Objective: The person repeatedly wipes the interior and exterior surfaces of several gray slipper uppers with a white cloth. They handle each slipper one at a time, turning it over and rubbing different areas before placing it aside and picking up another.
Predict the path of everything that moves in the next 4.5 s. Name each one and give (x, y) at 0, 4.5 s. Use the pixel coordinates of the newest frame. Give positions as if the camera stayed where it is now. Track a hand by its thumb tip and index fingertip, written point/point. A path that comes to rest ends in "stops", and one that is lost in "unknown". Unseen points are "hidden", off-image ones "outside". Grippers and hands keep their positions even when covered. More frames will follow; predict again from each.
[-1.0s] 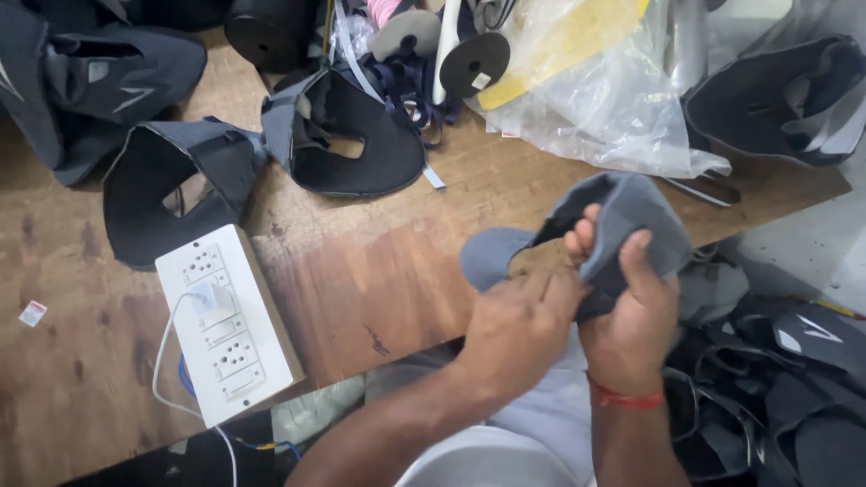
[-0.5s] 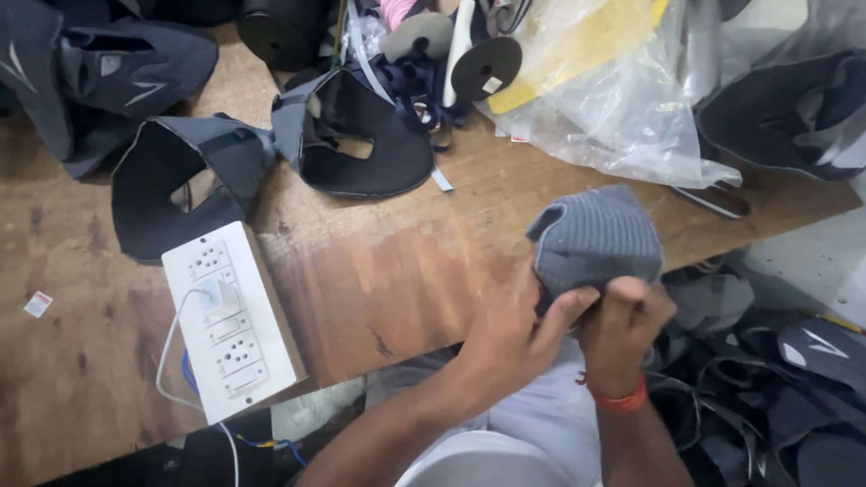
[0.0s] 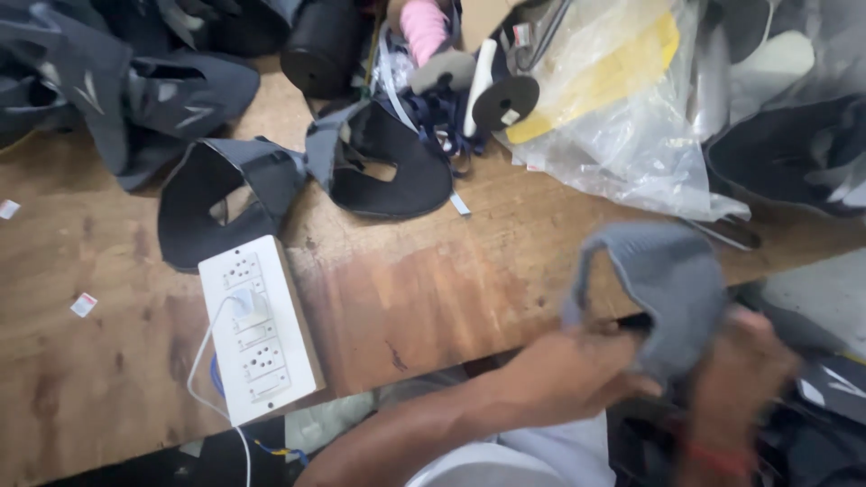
left hand: (648, 392)/(625, 360) (411, 42)/(436, 33)
right hand: (725, 330)/(729, 323) (622, 303)/(570, 286)

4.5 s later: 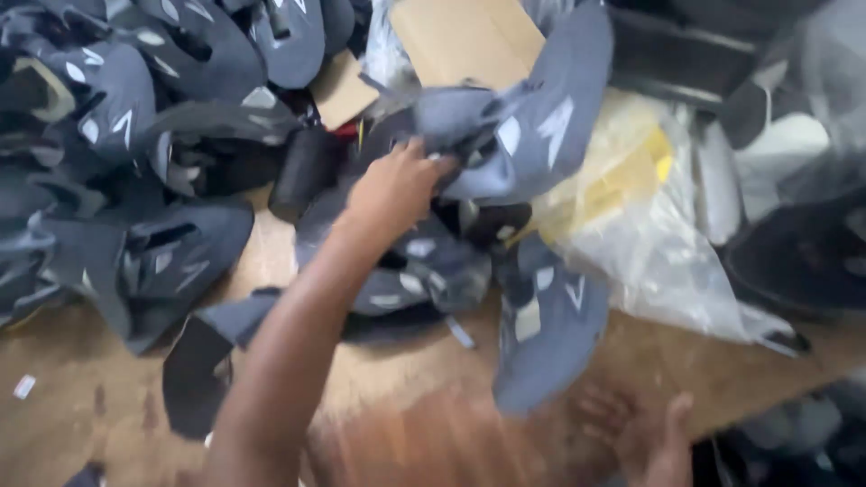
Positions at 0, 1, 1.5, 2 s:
gray slipper upper with white logos: (547, 329) (585, 391) outside outside
gray slipper upper with white logos: (528, 122) (655, 399) stops
left hand: (423, 176)/(448, 163) (531, 406)/(537, 388) outside (551, 430)/(544, 395)
right hand: (679, 457)/(613, 421) (675, 477)/(646, 423) outside outside

